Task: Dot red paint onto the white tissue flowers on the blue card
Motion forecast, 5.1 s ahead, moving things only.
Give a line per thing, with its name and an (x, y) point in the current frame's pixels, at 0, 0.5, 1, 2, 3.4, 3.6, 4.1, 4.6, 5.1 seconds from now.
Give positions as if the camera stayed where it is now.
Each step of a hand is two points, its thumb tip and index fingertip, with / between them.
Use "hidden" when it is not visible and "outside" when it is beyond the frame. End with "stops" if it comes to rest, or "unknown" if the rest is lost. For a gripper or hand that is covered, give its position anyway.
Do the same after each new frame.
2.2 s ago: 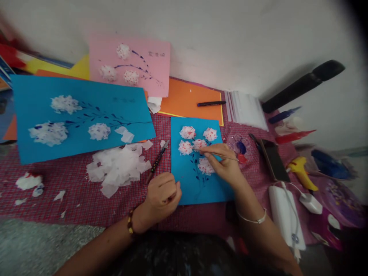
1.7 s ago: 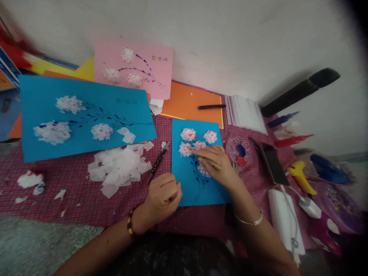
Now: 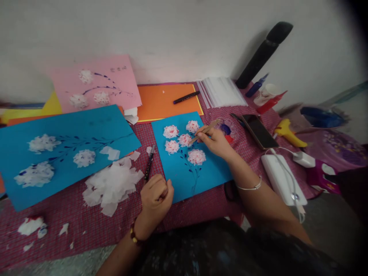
wooden paint stick: (203, 132) (206, 131) (206, 128) (207, 126) (144, 141) (142, 140) (140, 138) (140, 138) (145, 139)
black smartphone: (260, 131) (260, 131) (260, 131) (260, 131) (256, 125) (254, 125) (258, 133) (249, 122) (247, 124)
left hand: (169, 182)/(161, 201) (169, 181)/(162, 201) (169, 180)/(161, 200) (168, 181)/(159, 199) (166, 153)/(164, 154) (165, 153)/(164, 154) (163, 151)/(162, 153) (162, 151)/(161, 152) (166, 152)/(164, 154)
right hand: (198, 134)/(197, 139) (198, 133)/(198, 137) (196, 129)/(199, 133) (201, 125)/(203, 129) (250, 133)/(258, 124) (254, 131)/(258, 125) (254, 142)/(254, 137) (248, 128)/(253, 123) (243, 130)/(249, 124)

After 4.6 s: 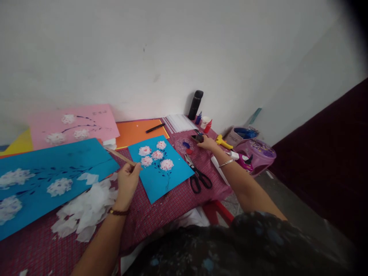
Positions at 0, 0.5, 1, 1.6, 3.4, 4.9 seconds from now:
wooden paint stick: (122, 157) (126, 158) (127, 159) (133, 158) hidden (132, 157)

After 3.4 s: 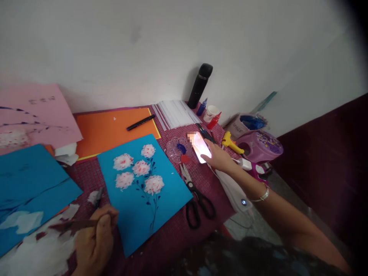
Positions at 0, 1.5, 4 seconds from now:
wooden paint stick: hidden (83, 200) (182, 245)
black smartphone: (200, 147) (201, 146) (213, 190)
right hand: (202, 155)/(205, 140) (195, 150)/(205, 137) (184, 244)/(165, 235)

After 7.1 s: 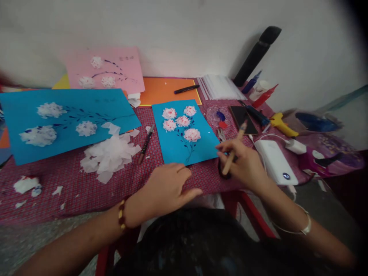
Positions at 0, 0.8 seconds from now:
wooden paint stick: (235, 149) (245, 162)
left hand: (198, 188)/(187, 184) (162, 154)/(159, 159)
right hand: (218, 155)/(218, 152) (230, 170)/(233, 162)

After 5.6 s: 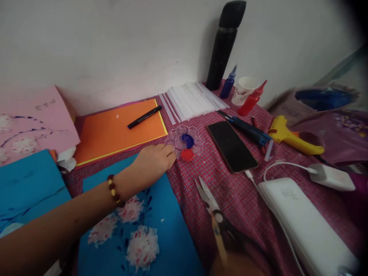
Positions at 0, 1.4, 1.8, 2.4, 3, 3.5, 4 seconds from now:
wooden paint stick: hidden (222, 260) (250, 275) (253, 272) (234, 166) (233, 167) (133, 230)
left hand: (170, 157)/(168, 162) (166, 194)/(167, 187) unknown

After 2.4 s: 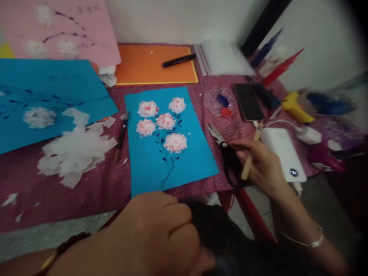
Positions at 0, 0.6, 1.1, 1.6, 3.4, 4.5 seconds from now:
wooden paint stick: (252, 151) (258, 99) (255, 102) (224, 71) (207, 81) (270, 98)
left hand: (176, 251)/(166, 252) (197, 202)/(191, 198) (197, 199)/(193, 198) (199, 199)/(195, 197) unknown
right hand: (238, 154)/(233, 143) (248, 96)/(246, 100) (247, 100)/(245, 105) (214, 67)/(202, 81) (199, 76)/(194, 79) (264, 97)/(258, 96)

